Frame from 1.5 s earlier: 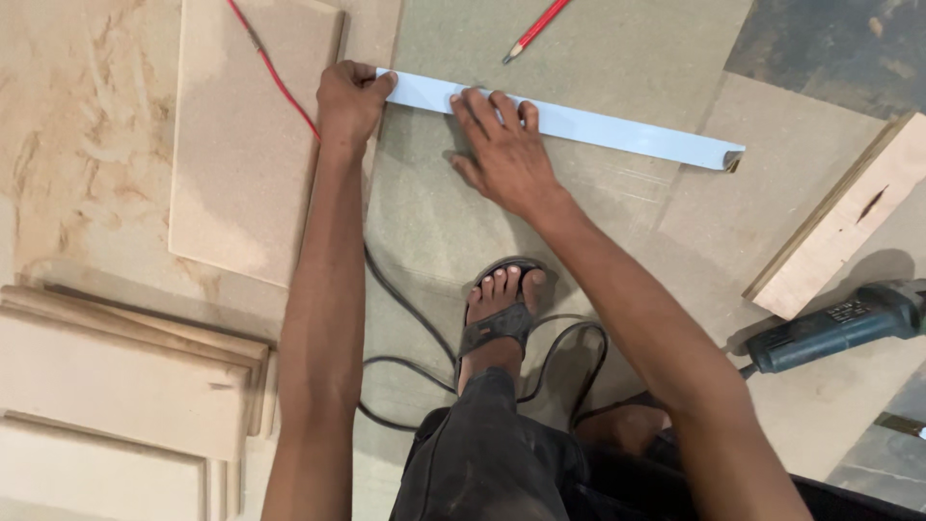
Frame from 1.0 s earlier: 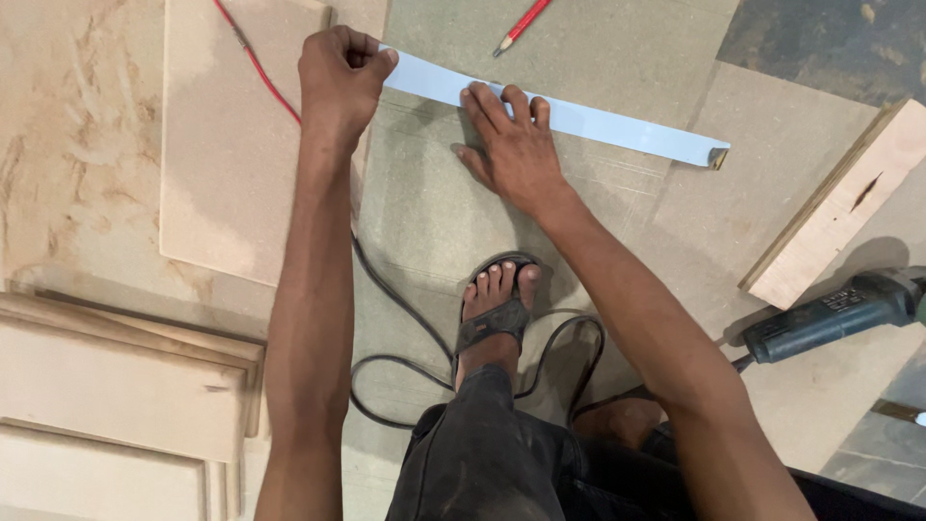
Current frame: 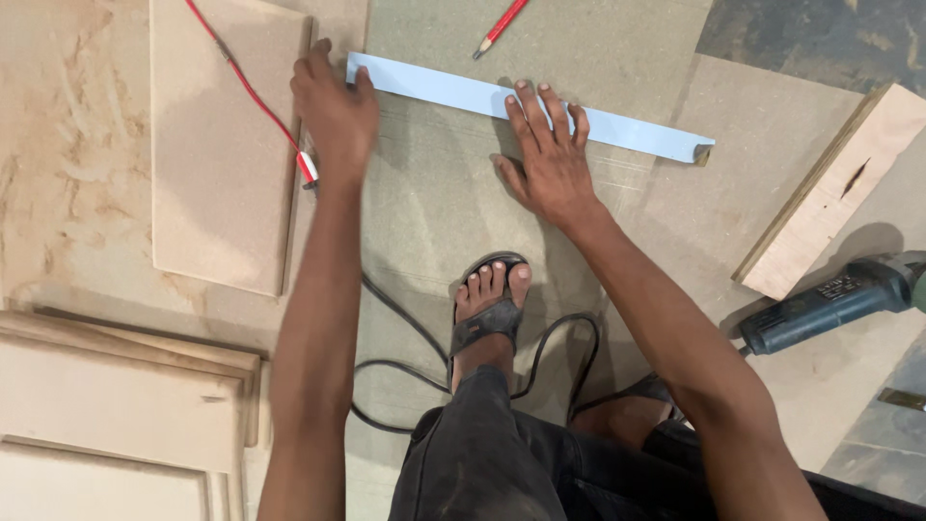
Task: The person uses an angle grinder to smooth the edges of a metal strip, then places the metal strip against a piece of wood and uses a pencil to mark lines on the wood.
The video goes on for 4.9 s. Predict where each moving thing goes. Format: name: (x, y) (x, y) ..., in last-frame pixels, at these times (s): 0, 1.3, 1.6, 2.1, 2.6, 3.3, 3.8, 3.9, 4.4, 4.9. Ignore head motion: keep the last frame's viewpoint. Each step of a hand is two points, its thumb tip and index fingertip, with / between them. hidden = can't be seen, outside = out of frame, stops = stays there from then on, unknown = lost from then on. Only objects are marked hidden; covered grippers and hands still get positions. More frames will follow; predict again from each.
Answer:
metal strip with one light blue side: (530, 107) (570, 112) (574, 111) (561, 107) (544, 103) (535, 101) (540, 106) (541, 108) (541, 102) (554, 111)
left hand: (366, 77)/(333, 47) (435, 33)/(424, 38) (438, 43)/(431, 45) (429, 30)/(424, 36) (395, 28)/(395, 21) (483, 137)/(477, 81) (524, 149)/(525, 101) (523, 149)/(525, 102) (528, 138)/(529, 95) (521, 140)/(525, 95)
right hand: (498, 163)/(511, 100) (480, 154)/(489, 94) (477, 155)/(488, 93) (477, 156)/(491, 94) (476, 153)/(490, 92) (507, 164)/(527, 102) (579, 154)/(612, 101) (571, 150)/(601, 99) (667, 139)/(714, 108) (576, 111)/(597, 96)

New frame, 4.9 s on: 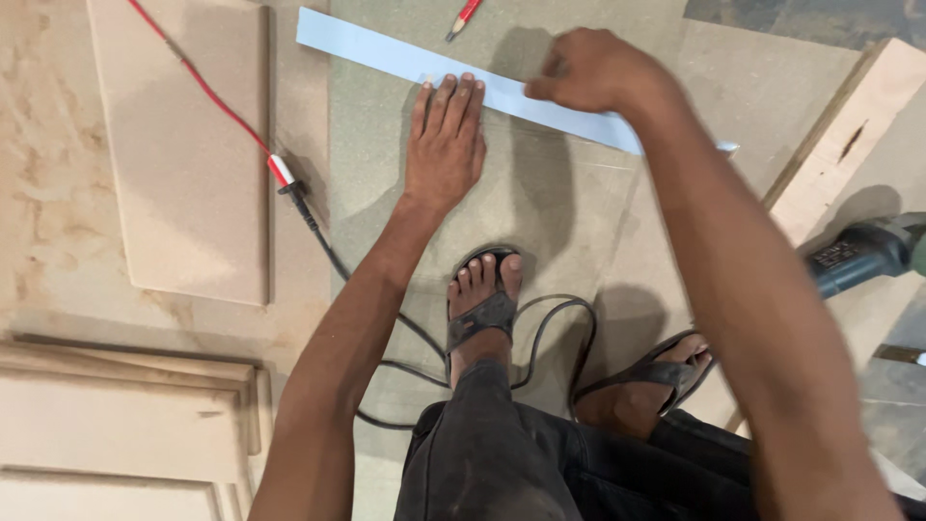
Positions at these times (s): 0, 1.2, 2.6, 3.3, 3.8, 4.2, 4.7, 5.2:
metal strip with one light blue side: (509, 97) (491, 94) (555, 116) (528, 115) (530, 114) stops
left hand: (478, 131)/(476, 84) (470, 135)/(457, 80) (389, 112)/(356, 66) (330, 76)/(300, 58) (350, 80)/(339, 84) (350, 68)/(339, 78) (355, 74)/(343, 80) (340, 80)/(314, 65)
right hand: (531, 96)/(553, 77) (561, 101)/(574, 65) (469, 166)/(469, 107) (417, 122)/(407, 72) (416, 143)/(411, 92) (411, 145)/(412, 91) (413, 146)/(412, 92) (439, 158)/(435, 103)

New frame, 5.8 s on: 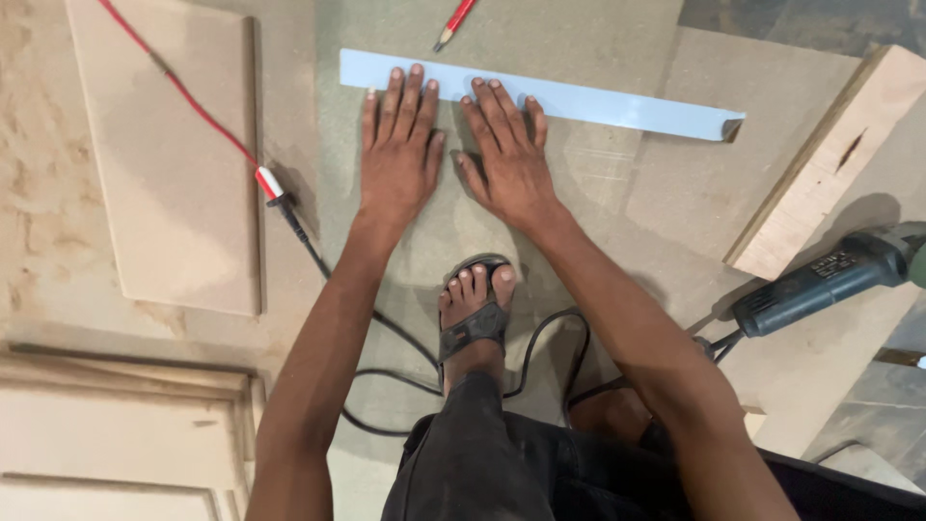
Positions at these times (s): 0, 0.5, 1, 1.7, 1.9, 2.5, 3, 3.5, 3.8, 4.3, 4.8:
metal strip with one light blue side: (543, 97) (505, 86) (489, 90) (492, 116) (496, 100) (491, 63) outside outside outside outside outside
red pencil: (456, 20) (456, 20) (456, 20) outside outside (704, 117) (788, 16) (517, 68) (504, 56) (493, 60) (492, 61)
left hand: (439, 134)/(430, 81) (420, 124)/(403, 69) (428, 116)/(412, 67) (486, 98)/(471, 54) (334, 51)/(272, 26) (277, 27)/(279, 37) outside outside outside outside outside
right hand: (461, 158)/(467, 99) (498, 152)/(512, 93) (495, 159)/(510, 106) outside outside (704, 102)/(698, 73) (746, 31)/outside (489, 54)/(479, 6) (469, 37)/outside (456, 43)/outside (456, 43)/outside

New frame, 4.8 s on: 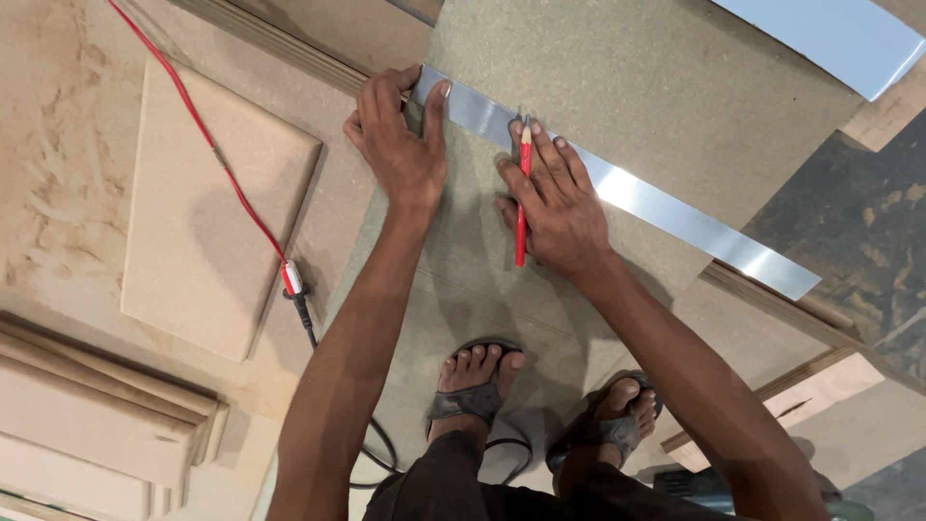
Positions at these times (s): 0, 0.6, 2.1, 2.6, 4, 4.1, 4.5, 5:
metal strip with one light blue side: (616, 187) (616, 188) (595, 172) (591, 173) (595, 175) (596, 178) stops
red pencil: (522, 192) (520, 195) (724, 250) (723, 249) (676, 248) (624, 245) (576, 233) (581, 233)
left hand: (447, 86)/(416, 76) (441, 86)/(413, 79) (412, 67)/(388, 70) (407, 69)/(389, 73) (423, 71)/(398, 64) (426, 71)/(402, 65) (424, 69)/(399, 62) (414, 66)/(395, 68)
right hand: (497, 202)/(503, 162) (496, 202)/(500, 163) (676, 236)/(728, 217) (675, 236)/(726, 216) (639, 236)/(676, 208) (598, 242)/(621, 208) (553, 233)/(572, 200) (551, 235)/(571, 204)

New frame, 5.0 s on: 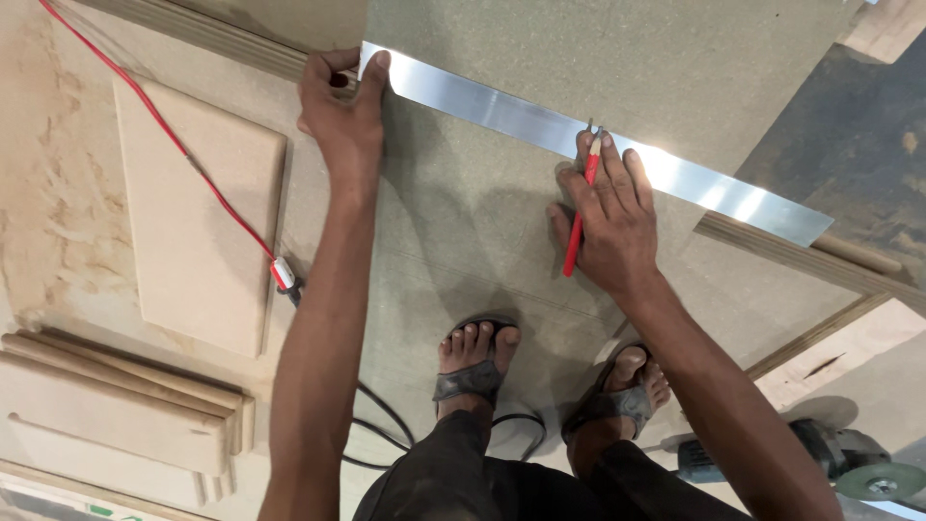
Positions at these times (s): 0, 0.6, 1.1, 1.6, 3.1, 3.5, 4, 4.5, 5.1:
metal strip with one light blue side: (593, 145) (590, 139) (590, 137) (589, 136) (587, 140) (582, 144) (566, 138) stops
red pencil: (583, 203) (581, 198) (582, 197) (583, 197) (579, 197) (577, 202) (606, 208) stops
left hand: (378, 56)/(362, 61) (374, 55)/(371, 60) (370, 53)/(366, 61) (367, 55)/(361, 62) (364, 48)/(355, 53) (358, 58)/(345, 57) (340, 63)/(328, 69) (341, 63)/(332, 66) (340, 62)/(332, 63)
right hand: (550, 209)/(566, 174) (551, 202)/(565, 170) (551, 202)/(565, 171) (551, 202)/(564, 169) (549, 203)/(563, 169) (549, 207)/(564, 170) (576, 211)/(594, 178) stops

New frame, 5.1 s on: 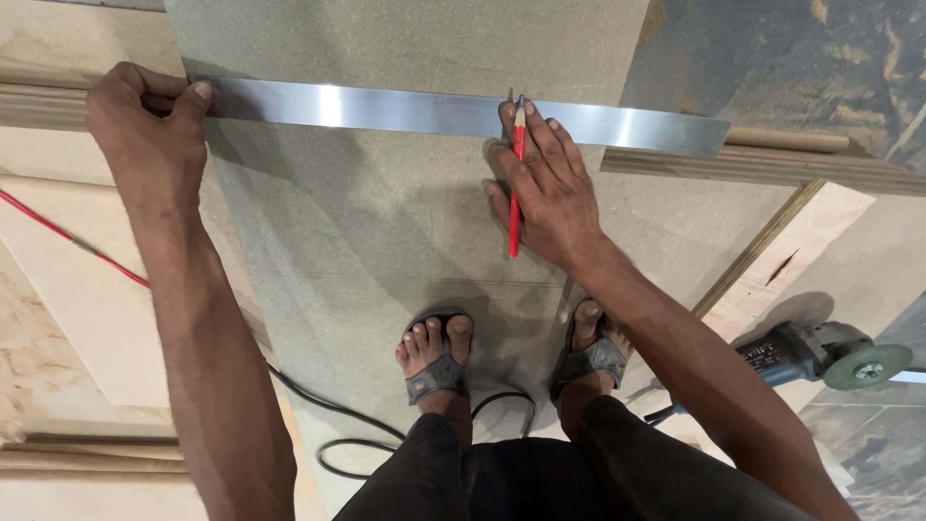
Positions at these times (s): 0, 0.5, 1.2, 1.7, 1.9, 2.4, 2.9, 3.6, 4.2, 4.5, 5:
metal strip with one light blue side: (460, 114) (458, 114) (458, 109) (460, 109) (462, 106) (463, 110) (454, 100) (455, 91) (456, 88) (467, 93) (461, 93)
red pencil: (517, 178) (515, 178) (516, 174) (516, 172) (512, 170) (505, 171) (504, 163) (545, 165) (538, 162) stops
left hand: (199, 90)/(190, 94) (199, 90)/(188, 92) (193, 86)/(185, 88) (198, 84)/(185, 90) (199, 73)/(183, 79) (209, 62)/(197, 70) (207, 53)/(191, 64) (197, 51)/(184, 59) (197, 49)/(180, 52) (202, 47)/(190, 64) (191, 54)/(143, 25)
right hand: (489, 189)/(496, 153) (487, 187)/(494, 151) (488, 182)/(495, 149) (490, 179)/(497, 144) (486, 177)/(497, 137) (482, 175)/(496, 142) (487, 169)/(495, 136) (520, 177)/(542, 133) (510, 173)/(541, 137) (510, 179)/(539, 141) (502, 177)/(542, 138)

